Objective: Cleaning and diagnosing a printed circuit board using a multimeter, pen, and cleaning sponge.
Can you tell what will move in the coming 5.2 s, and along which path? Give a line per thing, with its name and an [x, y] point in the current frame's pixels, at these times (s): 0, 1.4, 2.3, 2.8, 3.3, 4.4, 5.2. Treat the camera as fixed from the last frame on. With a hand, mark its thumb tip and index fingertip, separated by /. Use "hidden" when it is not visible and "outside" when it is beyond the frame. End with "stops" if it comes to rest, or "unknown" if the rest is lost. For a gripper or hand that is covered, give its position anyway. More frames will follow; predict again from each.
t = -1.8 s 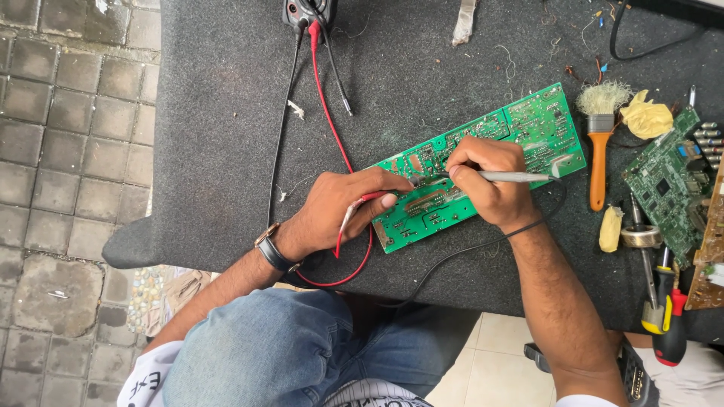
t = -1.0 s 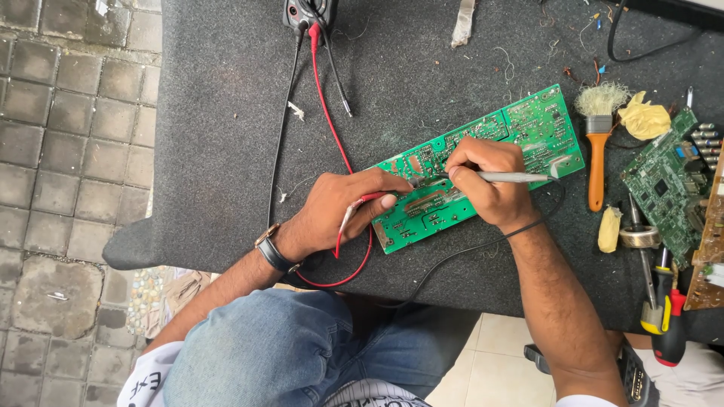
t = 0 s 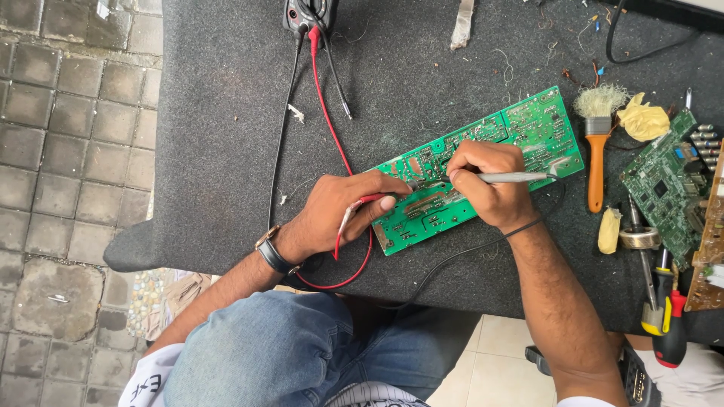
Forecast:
red-lead multimeter probe: [381, 196] [337, 186] [292, 181] [292, 194] [286, 184] [264, 165] [282, 166]
gray black-lead multimeter probe: [491, 177] [456, 196] [343, 208] [319, 199] [302, 180] [246, 135] [255, 136]
left hand: [395, 199]/[410, 192] [344, 196]/[361, 185] [291, 217]/[306, 166] [312, 220]/[318, 204] [295, 197]/[305, 178] [245, 147]/[257, 127] [251, 146]/[265, 128]
right hand: [455, 169]/[454, 181] [428, 173]/[425, 150] [361, 211]/[322, 169] [325, 208]/[286, 186] [313, 221]/[279, 190] [288, 263]/[278, 225] [339, 284]/[330, 244]

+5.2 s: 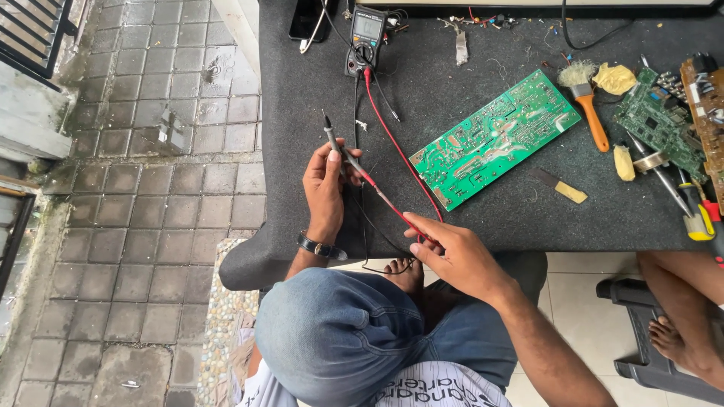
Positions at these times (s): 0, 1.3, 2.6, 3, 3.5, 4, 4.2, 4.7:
gray black-lead multimeter probe: [335, 146] [342, 148] [347, 150] [350, 153] [343, 156] hidden hidden hidden
left hand: [333, 152]/[340, 141] [341, 154]/[342, 136] [355, 158]/[346, 138] [361, 161]/[352, 140] [362, 164]/[329, 129] [371, 169]/[351, 135] stops
right hand: [415, 247]/[402, 214] [405, 220]/[390, 214] stops

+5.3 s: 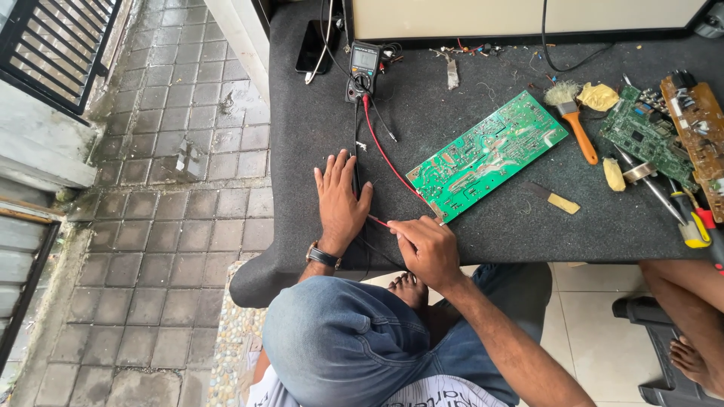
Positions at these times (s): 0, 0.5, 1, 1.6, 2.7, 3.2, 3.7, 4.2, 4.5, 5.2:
blade scraper with yellow taped handle: [555, 199] [555, 199] [555, 199] [530, 210] [537, 188] [526, 181] [537, 187] [537, 189] [535, 189] [530, 192]
left hand: [370, 187]/[355, 157] [369, 187]/[355, 158] [354, 179]/[346, 154] [352, 172]/[344, 149] [456, 221]/[448, 181] [460, 222]/[440, 178] stops
right hand: [400, 230]/[387, 225] [405, 236]/[395, 226] [540, 209]/[551, 192] [528, 213]/[535, 205] [543, 198]/[531, 187] [509, 185]/[511, 178] [526, 177]/[519, 179] [525, 179]/[519, 182] [524, 181]/[518, 184] [517, 184]/[513, 187]

